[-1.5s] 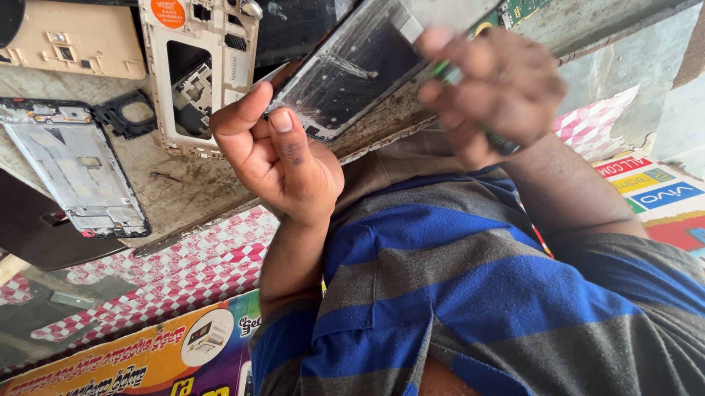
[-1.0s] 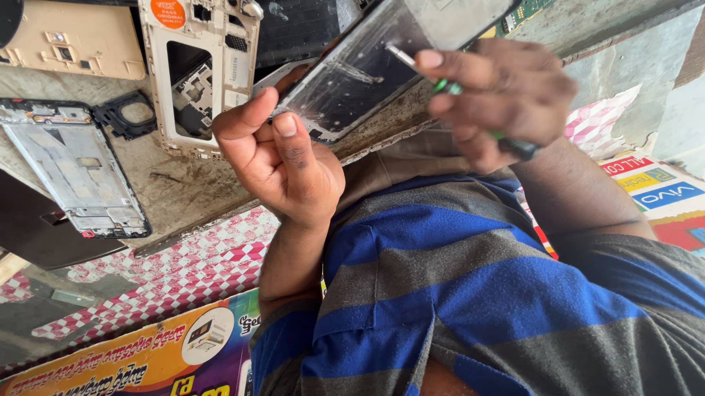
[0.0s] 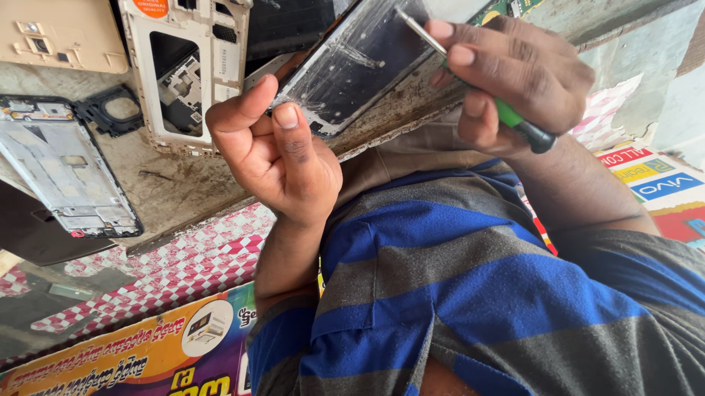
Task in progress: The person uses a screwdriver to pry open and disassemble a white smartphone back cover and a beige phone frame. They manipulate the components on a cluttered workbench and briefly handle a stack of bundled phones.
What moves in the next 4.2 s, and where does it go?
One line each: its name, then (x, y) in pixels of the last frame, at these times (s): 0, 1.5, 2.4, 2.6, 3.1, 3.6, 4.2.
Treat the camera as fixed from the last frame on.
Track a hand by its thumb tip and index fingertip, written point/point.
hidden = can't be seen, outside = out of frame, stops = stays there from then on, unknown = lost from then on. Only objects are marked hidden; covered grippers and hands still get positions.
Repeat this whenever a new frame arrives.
green and black screwdriver: (476, 81) (503, 58) (419, 130) (411, 130) (426, 128) (449, 122) (437, 130)
silver phone panel with black rim: (380, 42) (372, 27) (371, 30) (385, 27) (374, 29) (378, 35) (359, 42)
left hand: (287, 111)/(266, 93) (283, 107)/(262, 94) (282, 100)/(251, 63) (290, 93)/(277, 56) (300, 92)/(284, 54) (308, 98)/(290, 67) (304, 100)/(274, 57)
right hand: (474, 82)/(466, 57) (450, 90)/(449, 73) (420, 125)/(404, 118) (409, 126)/(387, 123) (409, 128)/(399, 117) (435, 117)/(422, 112) (418, 124)/(411, 118)

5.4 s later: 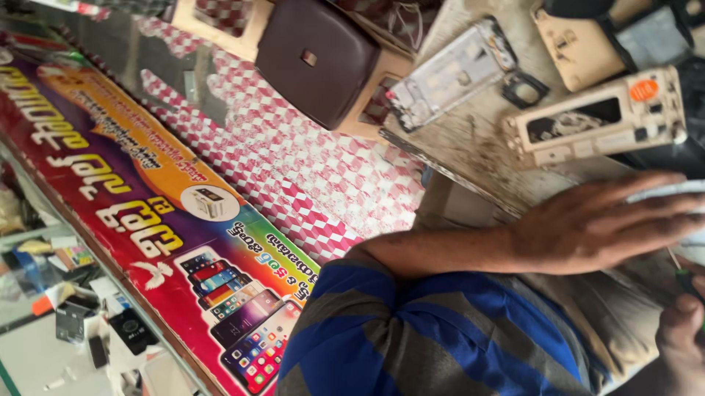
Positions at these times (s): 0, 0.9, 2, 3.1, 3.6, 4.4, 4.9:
green and black screwdriver: (690, 284) outside outside outside (704, 300) outside outside
silver phone panel with black rim: (677, 207) outside (703, 227) stops
beige phone frame with orange sticker: (597, 117) (597, 117) (597, 117) (597, 117) (576, 147) (586, 149) (648, 268)
left hand: (668, 223)/outside (641, 254)/(671, 252) (377, 100)/(421, 79) (334, 76)/(293, 46) (549, 180)/(531, 123) (557, 179)/(552, 122) (573, 280)/(605, 222)
right hand: (687, 292)/(682, 276) outside outside outside (694, 282)/outside outside (704, 310)/outside

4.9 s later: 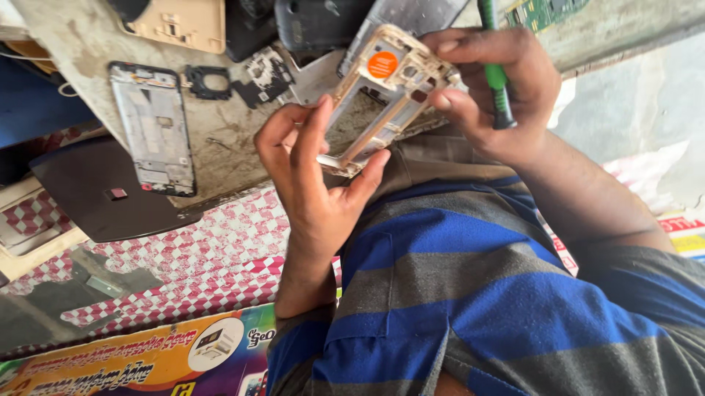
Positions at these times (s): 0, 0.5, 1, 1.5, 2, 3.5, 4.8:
green and black screwdriver: (491, 44) (449, 69) (413, 95) (402, 104) (400, 110) (374, 117) (414, 105)
beige phone frame with orange sticker: (383, 101) (368, 118) (345, 82) (343, 82) (330, 88) (324, 87) (339, 88)
left hand: (382, 152)/(320, 106) (356, 116)/(345, 83) (331, 87)/(319, 49) (338, 87)/(323, 42) (331, 89)/(309, 52) (332, 89)/(308, 51) (339, 90)/(319, 49)
right hand: (454, 81)/(464, 52) (434, 87)/(432, 56) (448, 133)/(403, 95) (407, 110)/(384, 99) (396, 99)/(377, 93) (357, 130)/(348, 97) (405, 91)/(389, 86)

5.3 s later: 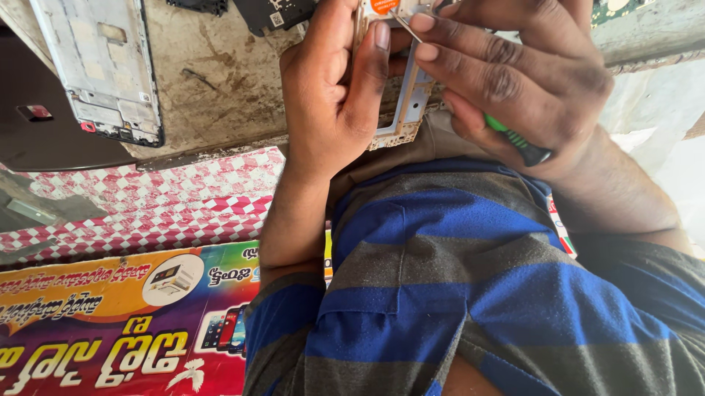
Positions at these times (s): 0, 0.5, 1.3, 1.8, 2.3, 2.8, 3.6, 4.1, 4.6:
green and black screwdriver: (465, 92) (442, 83) (483, 92) (486, 97) (546, 78) (593, 96) (589, 72) (512, 52) (531, 41)
beige phone frame with orange sticker: (397, 57) (396, 53) (413, 51) (415, 56) (418, 59) (403, 93) (395, 89) (399, 84) (406, 90)
left hand: (381, 25)/outside (377, 24)/outside (389, 40)/outside (389, 46)/outside (400, 50)/outside (363, 82)/(362, 40) (336, 83)/(341, 39) (354, 91)/(339, 51) (352, 100)/(330, 40)
right hand: (458, 85)/(435, 54) (432, 87)/(422, 52) (477, 96)/(458, 70) (473, 82)/(461, 69) (567, 174)/(531, 59) (637, 154)/(620, 51) (653, 39)/outside (495, 110)/(494, 75) (495, 84)/(499, 70)

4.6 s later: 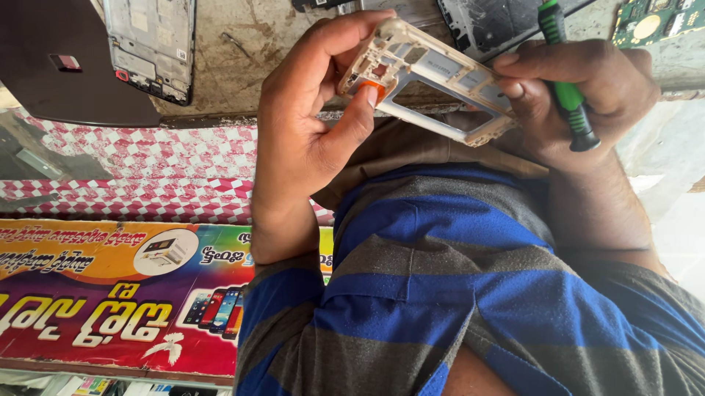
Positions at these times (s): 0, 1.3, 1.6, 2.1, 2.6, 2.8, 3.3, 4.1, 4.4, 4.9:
left hand: (377, 85)/(366, 22) (386, 93)/(396, 62) (391, 86)/(399, 58) (379, 88)/(392, 51) (387, 88)/(395, 57) (390, 85)/(399, 59) (380, 84)/(400, 53) (391, 79)/(400, 58) (387, 80)/(398, 62) (383, 82)/(396, 58)
right hand: (517, 90)/(522, 78) (511, 81)/(521, 74) (509, 78)/(522, 74) (511, 75)/(526, 70) (517, 81)/(526, 73) (520, 81)/(527, 73) (512, 73)/(524, 69) (515, 69)/(527, 69) (514, 73)/(524, 68) (507, 64)/(521, 64)

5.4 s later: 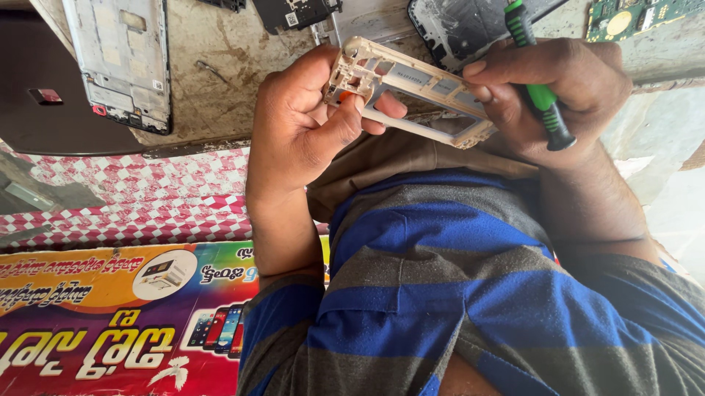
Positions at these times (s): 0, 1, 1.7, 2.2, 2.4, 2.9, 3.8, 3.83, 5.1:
green and black screwdriver: (530, 59) (538, 53) (522, 53) (502, 71) (510, 56) (558, 39) (557, 32) (557, 28) (575, 25)
beige phone frame with orange sticker: (411, 91) (412, 92) (415, 95) (411, 110) (414, 104) (422, 64) (137, 66) (139, 63) (147, 19)
left hand: (363, 93)/(371, 81) (352, 103)/(373, 80) (363, 96)/(366, 72) (355, 105)/(355, 80) (354, 99)/(356, 71) (375, 81)/(332, 15) (59, 48)/(42, 26) (62, 37)/(47, 26) (200, 48)/(57, 0)
right hand: (480, 73)/(493, 74) (492, 72)/(504, 70) (480, 83)/(485, 77) (461, 114)/(474, 106) (468, 113)/(478, 98) (516, 83)/(514, 64) (531, 68)/(517, 49) (532, 67)/(519, 46) (552, 61)/(531, 50)

